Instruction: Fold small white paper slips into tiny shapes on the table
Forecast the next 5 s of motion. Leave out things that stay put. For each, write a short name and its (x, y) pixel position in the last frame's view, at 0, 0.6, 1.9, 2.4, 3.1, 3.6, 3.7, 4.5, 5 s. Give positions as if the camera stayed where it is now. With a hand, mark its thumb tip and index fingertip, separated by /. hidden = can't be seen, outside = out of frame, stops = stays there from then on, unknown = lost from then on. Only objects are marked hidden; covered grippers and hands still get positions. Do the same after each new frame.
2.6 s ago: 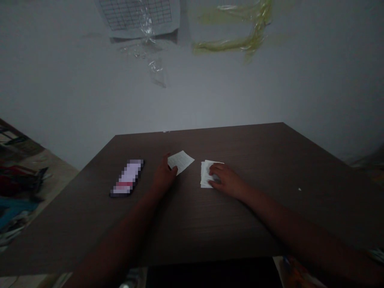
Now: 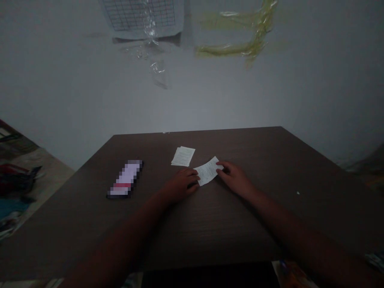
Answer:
white paper slip: (207, 171) (206, 176) (206, 180) (204, 182) (204, 183) (204, 183) (204, 183) (205, 185) (207, 184)
right hand: (216, 170)/(213, 165) (218, 167)/(216, 167) (207, 183)/(207, 176) (205, 189)/(200, 184) (205, 191)/(199, 184) (207, 189)/(200, 187) (207, 189)/(200, 187) (208, 191)/(201, 188) (210, 186)/(204, 182)

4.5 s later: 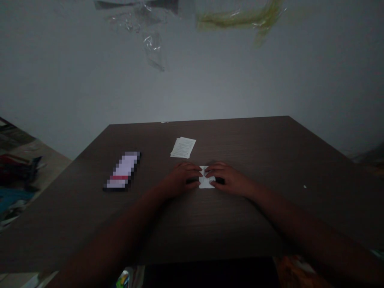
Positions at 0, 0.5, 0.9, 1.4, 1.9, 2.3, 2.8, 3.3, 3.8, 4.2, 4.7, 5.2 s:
white paper slip: (206, 178) (207, 177) (208, 177) (208, 177) (208, 177) (208, 178) (207, 178) (206, 180) (206, 180) (205, 180) (204, 186) (204, 186)
left hand: (197, 183)/(203, 179) (197, 184)/(201, 178) (197, 184)/(202, 179) (197, 184)/(202, 181) (196, 185)/(203, 182) (196, 185)/(204, 183) (196, 186)/(204, 184) (192, 185)/(203, 185) (192, 183)/(199, 182) (190, 177)/(196, 171) (188, 176)/(195, 176) (186, 176)/(195, 176)
right hand: (209, 184)/(202, 181) (211, 179)/(205, 175) (211, 178)/(210, 177) (212, 179)/(208, 174) (210, 178)/(210, 175) (209, 180)/(211, 175) (210, 182)/(212, 178) (208, 187)/(199, 182) (207, 187)/(200, 184) (207, 187)/(201, 184) (207, 191)/(200, 188) (207, 191)/(200, 189)

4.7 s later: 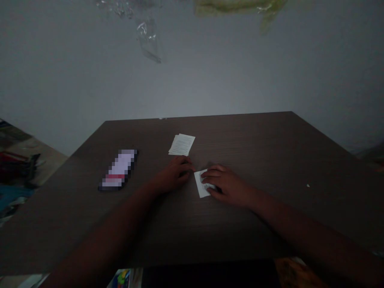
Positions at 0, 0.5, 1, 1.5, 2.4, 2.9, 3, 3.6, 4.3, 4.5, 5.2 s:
left hand: (186, 174)/(194, 173) (185, 174)/(194, 173) (190, 176)/(194, 173) (189, 175)/(194, 173) (198, 187)/(201, 184) (197, 186)/(200, 183) (197, 186)/(202, 183) (200, 190)/(203, 183) (200, 188)/(203, 180) (199, 188)/(204, 180) (201, 190)/(203, 176)
right hand: (205, 189)/(198, 186) (206, 189)/(199, 186) (206, 189)/(199, 186) (206, 189)/(199, 186) (207, 189)/(200, 185) (214, 186)/(206, 184) (214, 187)/(206, 184) (211, 182)/(208, 184) (209, 168)/(206, 170) (208, 169)/(206, 171) (210, 185)/(204, 173)

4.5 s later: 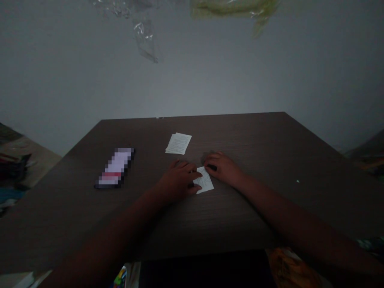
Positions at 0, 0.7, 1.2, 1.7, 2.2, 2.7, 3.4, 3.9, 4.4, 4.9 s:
right hand: (205, 168)/(203, 170) (206, 184)/(201, 172) (207, 181)/(202, 171) (208, 166)/(207, 165) (208, 182)/(204, 173) (207, 188)/(202, 178) (207, 170)/(206, 167) (207, 191)/(202, 177) (208, 173)/(208, 168) (207, 172)/(207, 167)

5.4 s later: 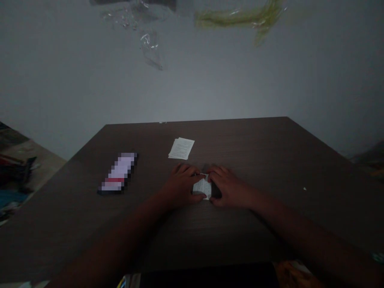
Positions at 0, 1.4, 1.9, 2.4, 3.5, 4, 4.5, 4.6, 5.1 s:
white paper slip: (203, 186) (204, 181) (206, 181) (204, 177) (203, 178) (203, 178) (203, 176) (203, 175) (206, 174)
left hand: (202, 196)/(205, 179) (199, 190)/(202, 181) (198, 184)/(204, 183) (195, 180)/(201, 183) (192, 181)/(198, 182) (191, 181)/(197, 184) (192, 181)/(198, 184) (192, 181)/(198, 184) (193, 186)/(202, 184)
right hand: (211, 198)/(206, 185) (210, 174)/(208, 175) (208, 176)/(208, 177) (208, 180)/(202, 181) (205, 184)/(199, 186) (204, 186)/(198, 184) (205, 186)/(198, 181) (206, 183)/(199, 177) (213, 173)/(207, 168)

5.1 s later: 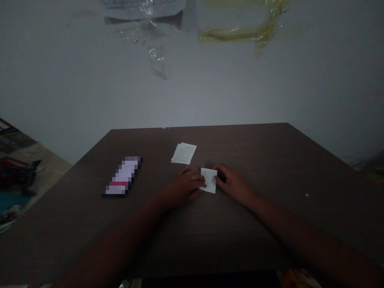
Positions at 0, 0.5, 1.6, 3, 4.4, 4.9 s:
left hand: (195, 191)/(205, 190) (199, 190)/(204, 190) (201, 189)/(206, 186) (199, 189)/(203, 181) (199, 189)/(206, 188) (190, 180)/(196, 177)
right hand: (215, 178)/(209, 174) (212, 184)/(210, 181) (215, 175)/(217, 174) (210, 186)/(206, 183) (206, 187)/(203, 191) (209, 180)/(208, 184)

